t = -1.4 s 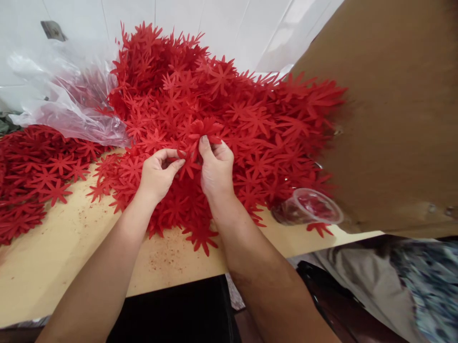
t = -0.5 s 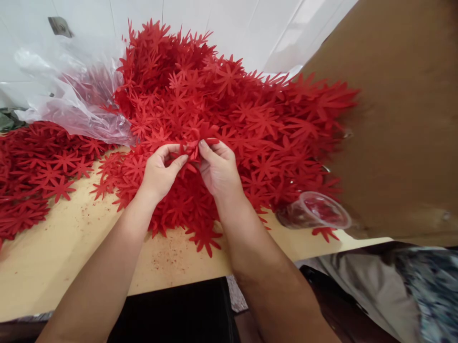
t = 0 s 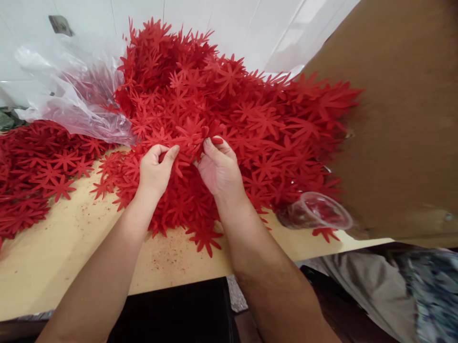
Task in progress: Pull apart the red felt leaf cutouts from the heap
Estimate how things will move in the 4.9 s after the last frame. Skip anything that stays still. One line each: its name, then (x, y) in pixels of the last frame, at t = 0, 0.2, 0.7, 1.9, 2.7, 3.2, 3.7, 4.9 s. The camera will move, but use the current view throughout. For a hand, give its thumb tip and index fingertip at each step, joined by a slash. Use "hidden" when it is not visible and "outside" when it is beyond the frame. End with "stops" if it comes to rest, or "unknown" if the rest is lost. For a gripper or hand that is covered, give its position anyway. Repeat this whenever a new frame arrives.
stack of red felt leaf cutouts: (195, 143) (194, 141) (194, 139) (192, 145) (174, 147) (205, 141) (186, 150) (173, 143)
left hand: (179, 146)/(172, 159) (179, 143)/(166, 162) (179, 144)/(175, 155) (173, 150)/(168, 147) (151, 137)/(152, 147) (140, 132)/(135, 135) (174, 138)/(172, 151) (163, 138)/(157, 144)
right hand: (206, 142)/(211, 143) (205, 143)/(210, 143) (201, 143)/(206, 144) (197, 142)/(194, 148) (186, 151)/(189, 152) (204, 137)/(203, 147) (196, 143)/(197, 151) (189, 149)/(195, 151)

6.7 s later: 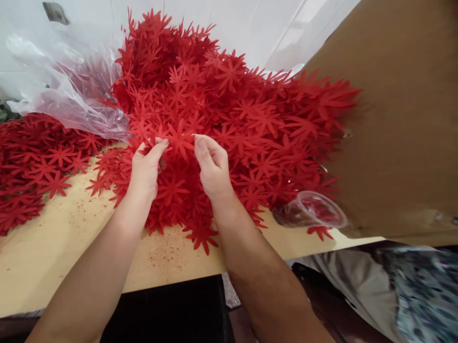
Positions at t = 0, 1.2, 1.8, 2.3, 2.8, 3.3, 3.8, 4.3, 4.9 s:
stack of red felt leaf cutouts: (180, 141) (179, 142) (189, 140) (199, 137) (189, 143) (212, 135) (179, 143) (180, 146) (180, 147)
left hand: (170, 140)/(161, 143) (180, 148)/(179, 149) (184, 149)/(180, 156) (175, 144)/(171, 150) (175, 145)/(168, 152) (166, 140)/(159, 136) (177, 144)/(179, 147) (180, 144)/(177, 147) (178, 145)/(174, 150)
right hand: (194, 142)/(184, 139) (180, 149)/(184, 145) (192, 141)/(191, 143) (212, 133)/(209, 139) (190, 147)/(188, 142) (209, 135)/(203, 143) (178, 154)/(176, 158) (181, 150)/(181, 159) (181, 149)/(184, 159)

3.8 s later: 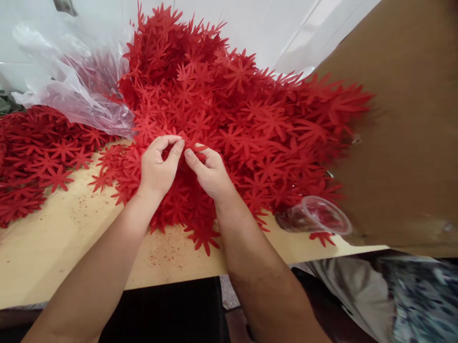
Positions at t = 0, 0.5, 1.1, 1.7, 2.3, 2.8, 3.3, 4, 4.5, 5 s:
stack of red felt leaf cutouts: (186, 141) (187, 145) (186, 146) (186, 142) (191, 142) (188, 146) (175, 142) (183, 143) (179, 143) (189, 144)
left hand: (184, 142)/(185, 145) (187, 142)/(183, 145) (184, 144)/(180, 148) (159, 134)/(153, 134) (174, 141)/(172, 140) (185, 144)/(182, 147) (173, 137)/(168, 141) (167, 135)/(161, 141) (177, 139)/(174, 142) (174, 145)/(174, 140)
right hand: (185, 153)/(182, 156) (188, 148)/(186, 158) (189, 148)/(190, 158) (193, 145)/(194, 148) (201, 140)/(202, 149) (199, 142)/(194, 153) (204, 142)/(207, 123) (211, 137)/(209, 143) (188, 148)/(188, 139) (200, 143)/(202, 144)

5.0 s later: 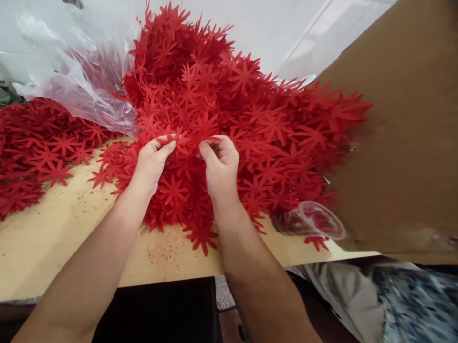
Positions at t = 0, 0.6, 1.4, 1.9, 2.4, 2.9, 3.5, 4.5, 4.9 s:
stack of red felt leaf cutouts: hidden hidden (39, 131) (104, 139) (181, 149) (189, 148) (187, 146) (201, 144) (193, 145)
left hand: (175, 143)/(175, 138) (104, 137)/(112, 127) (51, 131)/(51, 127) (185, 156)/(197, 155) (175, 137)/(193, 131) (175, 135)/(205, 128) (181, 138)/(193, 132) (191, 147)/(201, 142) (195, 149)/(196, 145)
right hand: (201, 143)/(204, 144) (212, 149)/(207, 143) (212, 149)/(210, 147) (204, 157)/(203, 151) (176, 170)/(183, 132) (176, 161)/(195, 133) (179, 155)/(189, 143) (202, 142)/(200, 149) (192, 148)/(192, 148)

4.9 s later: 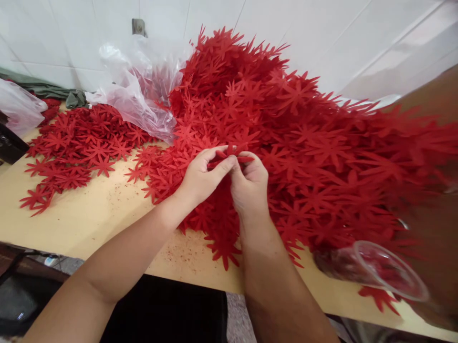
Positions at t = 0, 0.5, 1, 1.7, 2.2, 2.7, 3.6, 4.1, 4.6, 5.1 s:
stack of red felt leaf cutouts: (233, 153) (221, 152) (241, 154) (240, 152) (227, 148) (231, 150) (245, 151) (232, 157) (236, 159) (229, 153)
left hand: (235, 158)/(236, 154) (204, 139)/(206, 137) (197, 137)/(198, 138) (216, 147)/(218, 142) (214, 146)/(210, 147) (214, 145)/(209, 146) (197, 137)/(193, 141) (225, 159)/(225, 160) (237, 163)/(233, 160) (221, 154)/(219, 154)
right hand: (231, 156)/(230, 157) (234, 154)/(234, 161) (243, 151)/(246, 163) (247, 150)/(241, 166) (224, 160)/(225, 163) (247, 149)/(244, 160) (251, 151)/(244, 154) (232, 154)/(230, 160) (244, 152)/(242, 178) (241, 156)/(234, 151)

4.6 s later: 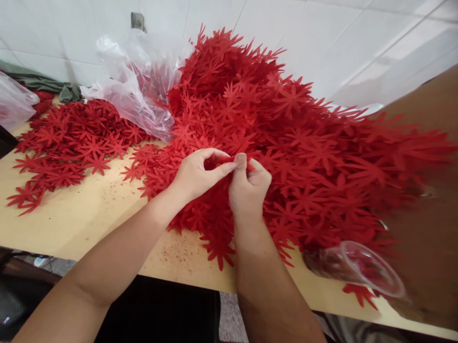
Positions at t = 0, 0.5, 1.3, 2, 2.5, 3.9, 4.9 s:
stack of red felt leaf cutouts: (233, 160) (226, 154) (233, 153) (229, 150) (234, 156) (237, 154) (239, 163)
left hand: (235, 164)/(230, 161) (218, 154)/(217, 154) (222, 164)/(225, 158) (230, 158)/(228, 145) (223, 164)/(229, 159) (236, 158)/(232, 151) (196, 145)/(206, 131)
right hand: (242, 153)/(238, 179) (238, 157)/(231, 152) (245, 154)/(249, 150) (223, 160)/(224, 159) (240, 154)/(249, 151) (235, 156)/(227, 169) (252, 153)/(242, 174)

